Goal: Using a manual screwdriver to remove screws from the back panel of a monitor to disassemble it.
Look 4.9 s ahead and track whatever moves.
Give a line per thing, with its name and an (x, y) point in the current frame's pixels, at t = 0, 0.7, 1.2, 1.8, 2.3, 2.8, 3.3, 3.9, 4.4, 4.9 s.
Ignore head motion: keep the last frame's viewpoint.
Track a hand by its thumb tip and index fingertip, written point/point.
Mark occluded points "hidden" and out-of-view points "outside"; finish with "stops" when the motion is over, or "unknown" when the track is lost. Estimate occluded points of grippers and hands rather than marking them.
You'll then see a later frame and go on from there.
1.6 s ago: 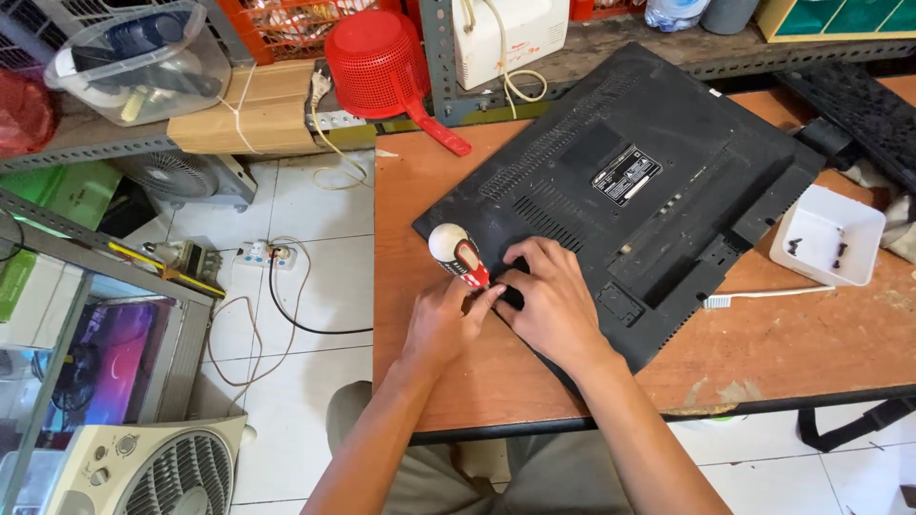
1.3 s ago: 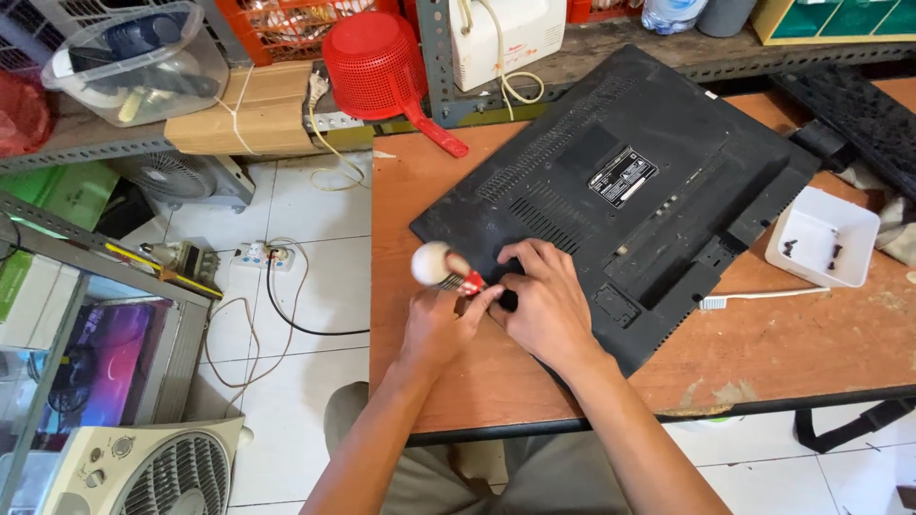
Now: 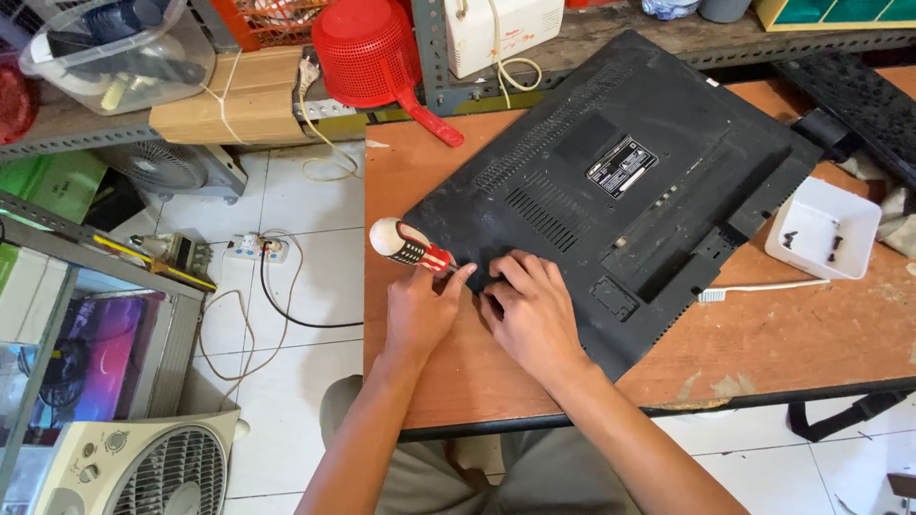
flag-patterned screwdriver: (418, 249) (417, 247) (417, 246) (417, 244) (415, 243) (413, 243) (412, 243) (412, 242) (403, 247) (465, 284)
left hand: (475, 269)/(450, 269) (475, 269)/(451, 268) (475, 269)/(451, 267) (474, 269)/(450, 267) (474, 269)/(448, 267) (473, 269)/(449, 267) (474, 269)/(451, 266) (473, 266)/(449, 266) (461, 268)/(443, 262) (475, 296)/(490, 288)
right hand: (485, 292)/(493, 296) (482, 298)/(484, 292) (486, 295)/(488, 300) (486, 293)/(493, 301) (489, 297)/(490, 297) (487, 297)/(488, 297) (487, 298)/(483, 303) (489, 292)/(491, 300) (857, 201)/(868, 196) (601, 317)/(602, 222)

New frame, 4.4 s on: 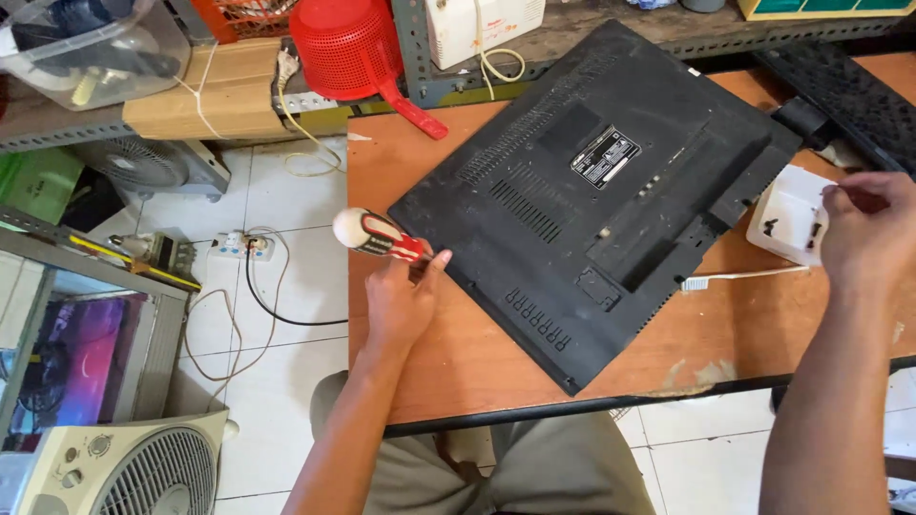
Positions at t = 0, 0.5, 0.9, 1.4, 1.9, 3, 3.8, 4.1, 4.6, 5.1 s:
flag-patterned screwdriver: (386, 239) (450, 274) (691, 297) (700, 274) (688, 245) (431, 185) (414, 175) (422, 181) (402, 181) (416, 179)
left hand: (446, 258)/(428, 253) (460, 287)/(475, 278) (427, 251)/(420, 216) (415, 201)/(403, 185) (401, 223)/(399, 217) (402, 272)/(408, 244) (407, 274)/(410, 241) (406, 274)/(413, 241) (405, 272)/(412, 241) (392, 259)/(410, 231)
right hand: (833, 186)/(843, 181) (581, 301)/(582, 208) (762, 208)/(747, 225) (653, 256)/(738, 225) (653, 250)/(682, 243) (424, 132)/(429, 160) (392, 135)/(400, 160) (407, 144)/(414, 170) (373, 166)/(388, 185) (393, 159)/(415, 148)

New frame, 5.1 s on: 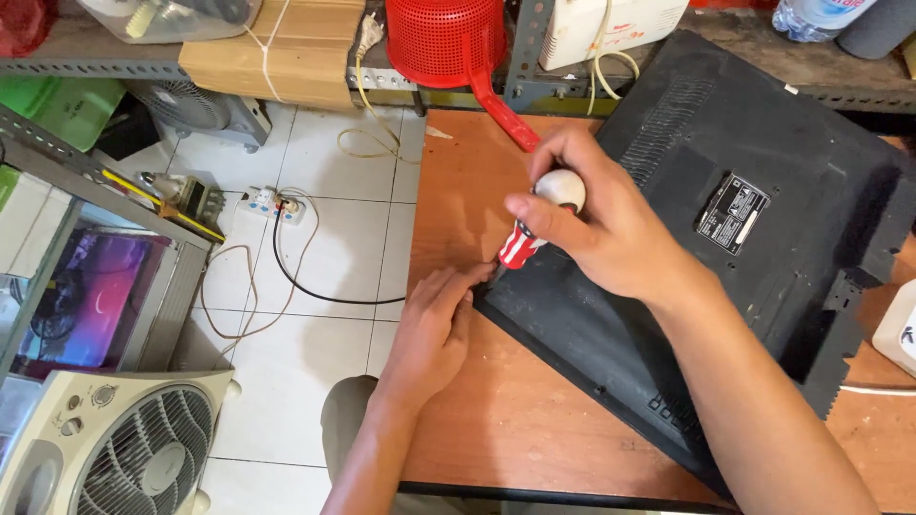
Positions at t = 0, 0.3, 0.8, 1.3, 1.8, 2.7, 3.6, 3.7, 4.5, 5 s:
flag-patterned screwdriver: (534, 229) (508, 240) (509, 258) (517, 241) (522, 242) (527, 237) (530, 236) (528, 236) (528, 248) (512, 231)
left hand: (464, 297)/(492, 269) (465, 295)/(489, 272) (482, 299)/(493, 271) (487, 279)/(510, 276) (490, 280)/(499, 264) (497, 278)/(500, 264) (505, 272)/(492, 270) (508, 273)/(492, 268) (499, 286)/(506, 266) (504, 274)/(493, 263)
right hand: (512, 201)/(539, 189) (506, 250)/(517, 196) (517, 264)/(492, 233) (532, 224)/(510, 187) (500, 230)/(516, 200) (542, 218)/(525, 192) (494, 217)/(511, 189) (504, 217)/(531, 178) (499, 243)/(489, 184) (510, 228)/(532, 177)

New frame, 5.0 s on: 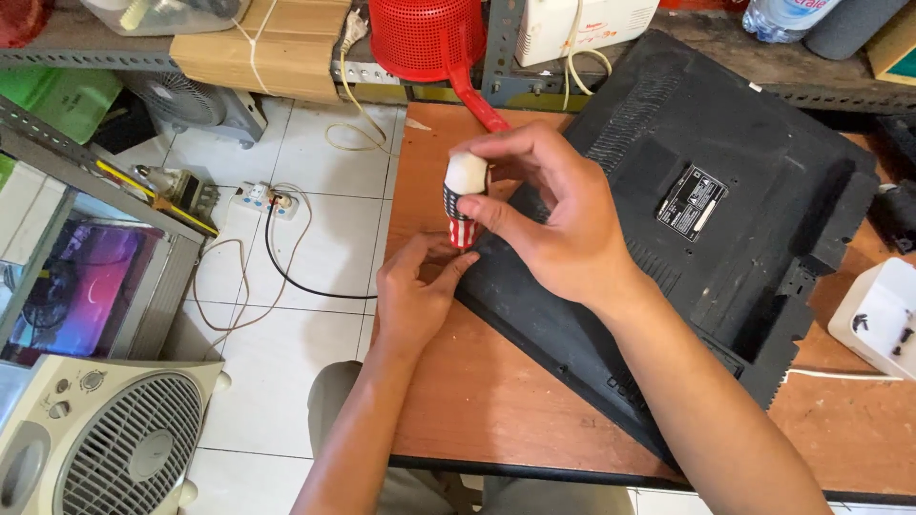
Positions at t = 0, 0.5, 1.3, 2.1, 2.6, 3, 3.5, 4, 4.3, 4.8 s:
flag-patterned screwdriver: (464, 205) (472, 204) (476, 210) (489, 198) (497, 218) (490, 211) (481, 207) (477, 199) (480, 194) (492, 208)
left hand: (471, 256)/(461, 245) (459, 257)/(463, 242) (485, 258)/(464, 252) (463, 254)/(469, 237) (458, 259)/(480, 249) (461, 259)/(475, 251) (459, 259)/(473, 244) (474, 262)/(462, 250) (456, 255)/(474, 241) (476, 264)/(466, 255)
right hand: (462, 202)/(481, 155) (482, 188)/(470, 147) (444, 215)/(449, 168) (469, 186)/(476, 150) (473, 189)/(460, 155) (471, 206)/(480, 178) (490, 197)/(490, 172) (470, 184)/(482, 164) (484, 182)/(485, 147) (463, 193)/(469, 180)

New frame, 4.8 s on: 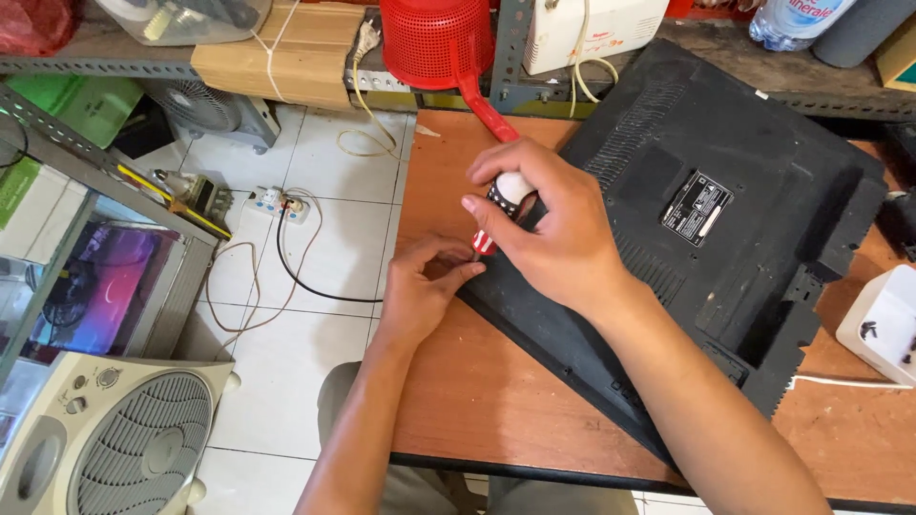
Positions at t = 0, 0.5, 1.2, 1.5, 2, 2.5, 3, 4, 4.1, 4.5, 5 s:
flag-patterned screwdriver: (498, 210) (497, 205) (484, 217) (481, 213) (474, 221) (478, 215) (497, 211) (493, 226) (493, 218) (498, 210) (493, 194)
left hand: (483, 266)/(473, 258) (469, 261)/(482, 251) (467, 260)/(483, 253) (466, 260)/(477, 252) (477, 265)/(469, 253) (488, 264)/(471, 259) (477, 264)/(479, 250) (433, 286)/(460, 266) stops
right hand: (470, 196)/(476, 183) (479, 199)/(482, 130) (492, 199)/(487, 180) (474, 202)/(479, 173) (482, 212)/(467, 187) (453, 209)/(487, 188) (469, 195)/(484, 150) (462, 201)/(495, 219) (472, 190)/(498, 171) (502, 222)/(510, 164) (532, 198)/(523, 147)

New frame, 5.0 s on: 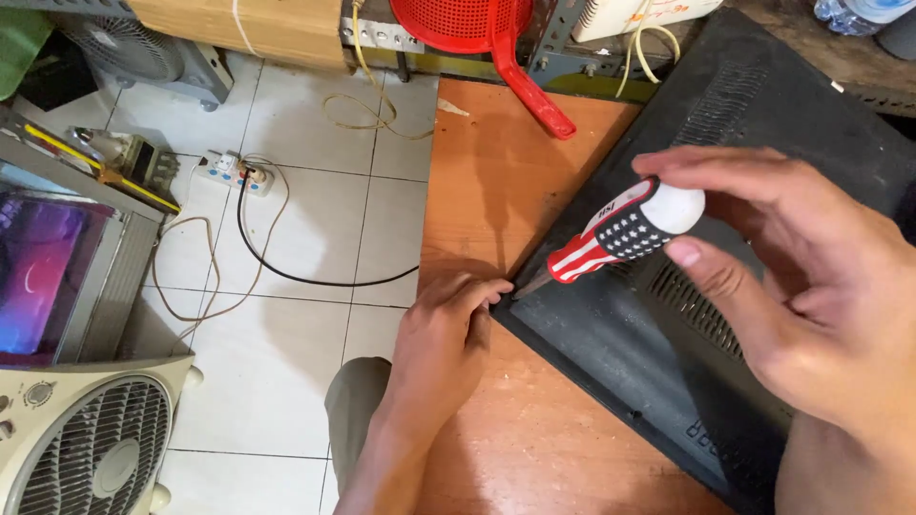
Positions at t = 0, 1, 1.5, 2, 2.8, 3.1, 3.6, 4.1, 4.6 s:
flag-patterned screwdriver: (615, 235) (614, 233) (608, 243) (621, 248) (624, 238) (630, 238) (633, 245) (559, 215) (616, 230)
left hand: (471, 314)/(508, 289) (494, 310)/(521, 284) (482, 312)/(525, 277) (493, 307)/(526, 282) (490, 306)/(524, 280) (487, 307)/(524, 282) (484, 306)/(512, 282) (493, 308)/(519, 280) (516, 295)/(526, 271)
right hand: (680, 247)/(676, 174) (670, 239)/(686, 179) (629, 249)/(677, 179) (683, 250)/(675, 202) (653, 218)/(707, 151) (651, 206)/(685, 185) (683, 220)/(688, 195) (651, 214)/(671, 243) (580, 217)/(616, 150)

